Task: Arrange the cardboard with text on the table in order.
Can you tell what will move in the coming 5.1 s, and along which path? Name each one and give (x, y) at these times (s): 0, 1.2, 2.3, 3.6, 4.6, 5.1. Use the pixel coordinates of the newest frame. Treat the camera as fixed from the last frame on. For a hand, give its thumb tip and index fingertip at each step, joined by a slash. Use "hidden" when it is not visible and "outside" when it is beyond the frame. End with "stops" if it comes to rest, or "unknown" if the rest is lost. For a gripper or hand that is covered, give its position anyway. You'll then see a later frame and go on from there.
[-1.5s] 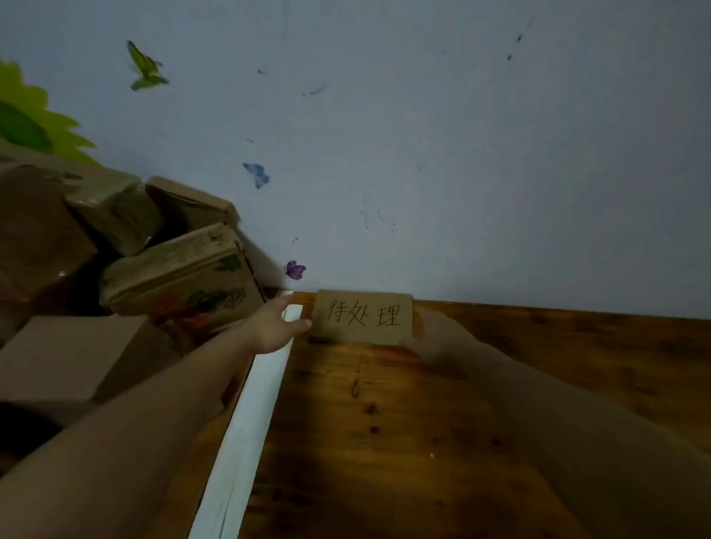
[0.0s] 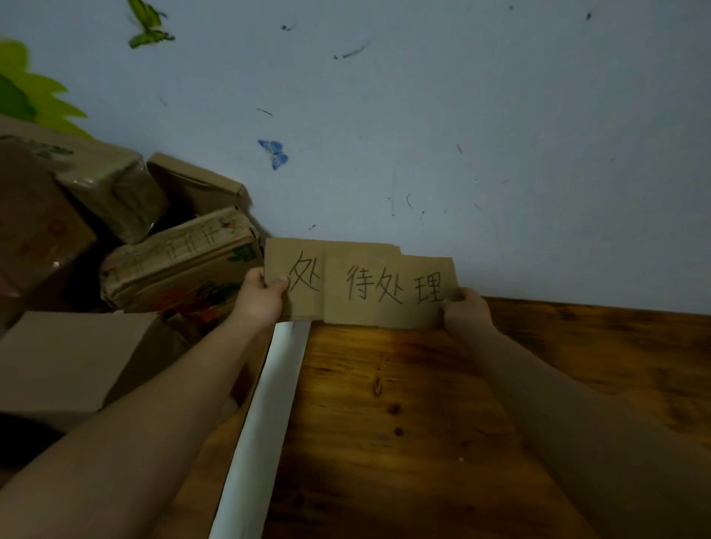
cardboard sign reading 待处理: (389, 291) (384, 317) (380, 311) stops
cardboard sign reading 处理中: (302, 276) (313, 292) (525, 338) (507, 327) stops
cardboard sign reading 已完成: hidden hidden (458, 311) outside outside outside
cardboard sign reading 异常: hidden hidden hidden (484, 314) (577, 329) outside
left hand: (281, 274)/(276, 269) (267, 283)/(253, 274) (326, 299)/(309, 291) (465, 309)/(463, 301) (550, 329)/(524, 320) (678, 331)/(658, 314)
right hand: (449, 303)/(450, 289) (405, 323)/(410, 305) (597, 328)/(592, 325) (634, 310)/(622, 310) outside/(693, 374) outside

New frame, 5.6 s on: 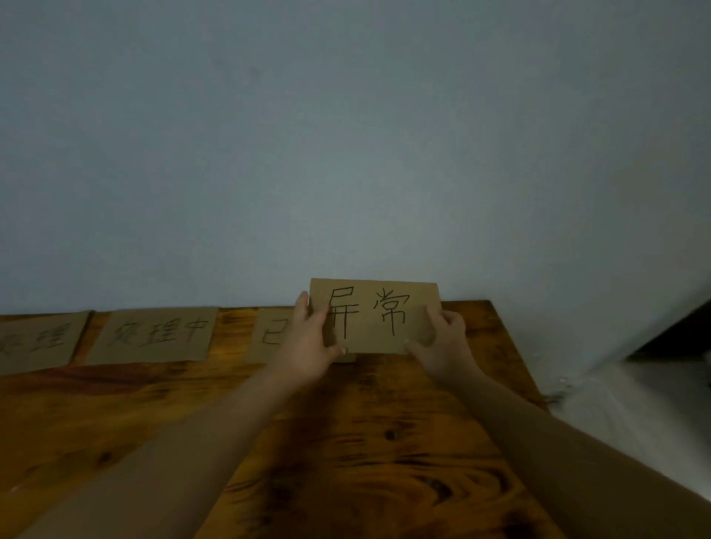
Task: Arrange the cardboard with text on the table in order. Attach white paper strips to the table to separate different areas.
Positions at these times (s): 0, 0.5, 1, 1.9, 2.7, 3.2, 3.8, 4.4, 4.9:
cardboard sign reading 已完成: (270, 335) (270, 335) (371, 319) (283, 344) stops
cardboard sign reading 异常: (374, 317) (450, 352) (449, 327) hidden hidden hidden hidden (419, 336) (419, 336)
left hand: (346, 345)/(323, 294) (430, 370)/(420, 342) (382, 338)/(362, 309) outside outside outside outside outside outside
right hand: (406, 343)/(430, 303) (476, 370)/(483, 345) (446, 331)/(456, 307) outside outside unknown

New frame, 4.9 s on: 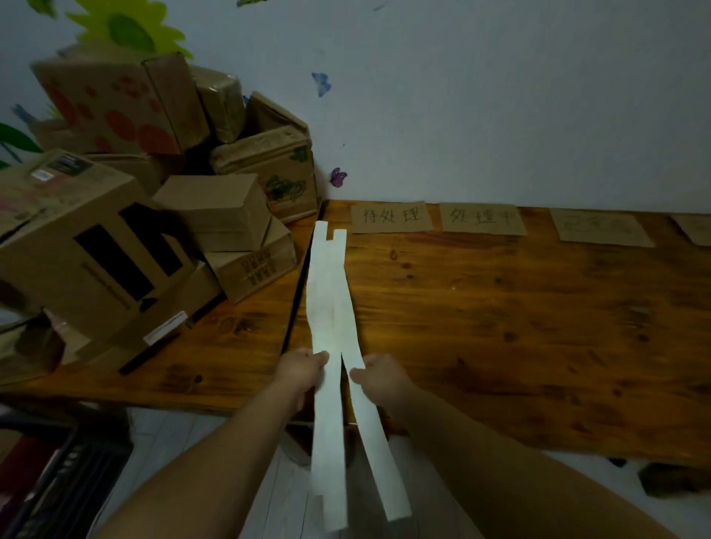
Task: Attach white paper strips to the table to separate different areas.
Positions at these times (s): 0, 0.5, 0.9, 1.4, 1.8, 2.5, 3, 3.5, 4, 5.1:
white paper strip: (355, 367) (359, 353) (457, 367) (489, 304) (462, 305) (447, 287) (447, 285) (447, 303) stops
white paper strip: hidden hidden hidden hidden hidden hidden hidden hidden (310, 303) (504, 279)
white paper strip: (328, 367) (304, 281) (304, 281) (304, 281) (304, 281) (304, 281) (304, 281) (308, 321) (340, 256) (340, 256)
left hand: (326, 351)/(325, 357) (352, 326)/(360, 343) (438, 272)/(430, 264) (468, 244)/(461, 231) (462, 275)/(456, 253) (444, 259)/(441, 241) (433, 252)/(425, 230) (329, 329)/(311, 319) (300, 307)/(301, 301) (497, 195)/(490, 189)
right hand: (352, 371)/(352, 378) (360, 358)/(354, 358) (460, 386)/(455, 378) (508, 357)/(502, 326) (472, 348)/(462, 327) (454, 332)/(444, 310) (447, 315)/(441, 294) (367, 353)/(364, 330) (340, 348)/(350, 330) (502, 273)/(506, 255)

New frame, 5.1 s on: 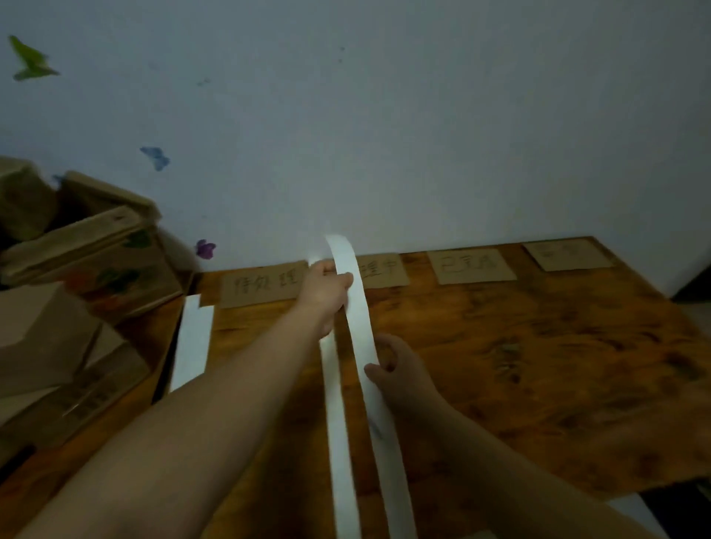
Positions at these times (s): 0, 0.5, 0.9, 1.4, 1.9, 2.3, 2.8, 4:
white paper strip: (369, 367) (462, 351) (462, 352) (468, 360) stops
white paper strip: hidden hidden hidden hidden hidden (164, 483) (166, 469) (579, 355)
white paper strip: (191, 350) (191, 350) (191, 350) (191, 350) (184, 448) (157, 393) stops
left hand: (349, 276)/(344, 267) (448, 316)/(433, 297) (454, 331)/(446, 305) (383, 323)/(361, 300) (189, 462)/(166, 453) (147, 445)/(146, 443) (162, 477)/(157, 466) (574, 284)/(557, 263)
right hand: (364, 363)/(370, 336) (476, 370)/(464, 350) (470, 388)/(457, 361) (424, 349)/(415, 324) (232, 474)/(239, 439) (169, 498)/(198, 457) (180, 506)/(210, 468) (651, 410)/(632, 376)

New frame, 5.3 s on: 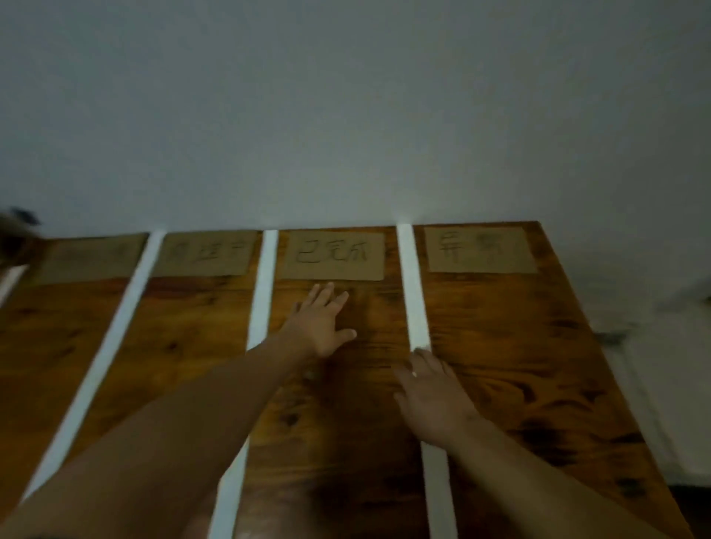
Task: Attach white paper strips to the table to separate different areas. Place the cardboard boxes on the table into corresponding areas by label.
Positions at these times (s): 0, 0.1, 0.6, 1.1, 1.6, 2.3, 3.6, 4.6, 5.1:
white paper strip: (420, 345) (398, 354) stops
white paper strip: (10, 282) (10, 282) (10, 282) (10, 282) outside outside outside stops
left hand: (357, 328)/(345, 287) (300, 329)/(287, 288) outside outside outside outside outside unknown
right hand: (402, 412)/(401, 391) (360, 376)/(358, 350) (8, 458)/(33, 402) outside outside outside outside outside unknown

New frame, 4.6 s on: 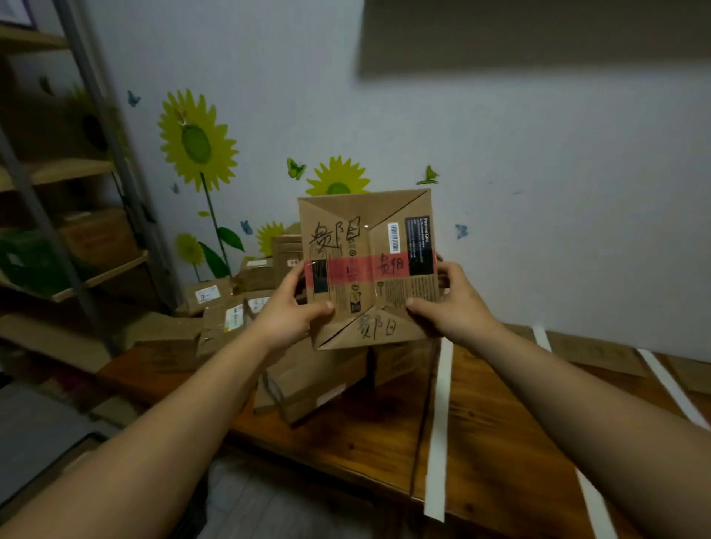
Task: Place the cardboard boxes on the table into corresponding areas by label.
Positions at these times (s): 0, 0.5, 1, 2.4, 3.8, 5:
cardboard box with black lettering and pink tape: (370, 268) (602, 328) (701, 350) outside (677, 380) (590, 336)
left hand: (331, 304)/(312, 256) (519, 328)/(541, 343) (616, 372)/(600, 339) outside/(689, 424) (667, 401)/(636, 358) (366, 301)/(346, 295)
right hand: (403, 297)/(426, 265) (706, 357)/(672, 340) outside outside (698, 392)/outside (409, 301)/(416, 305)

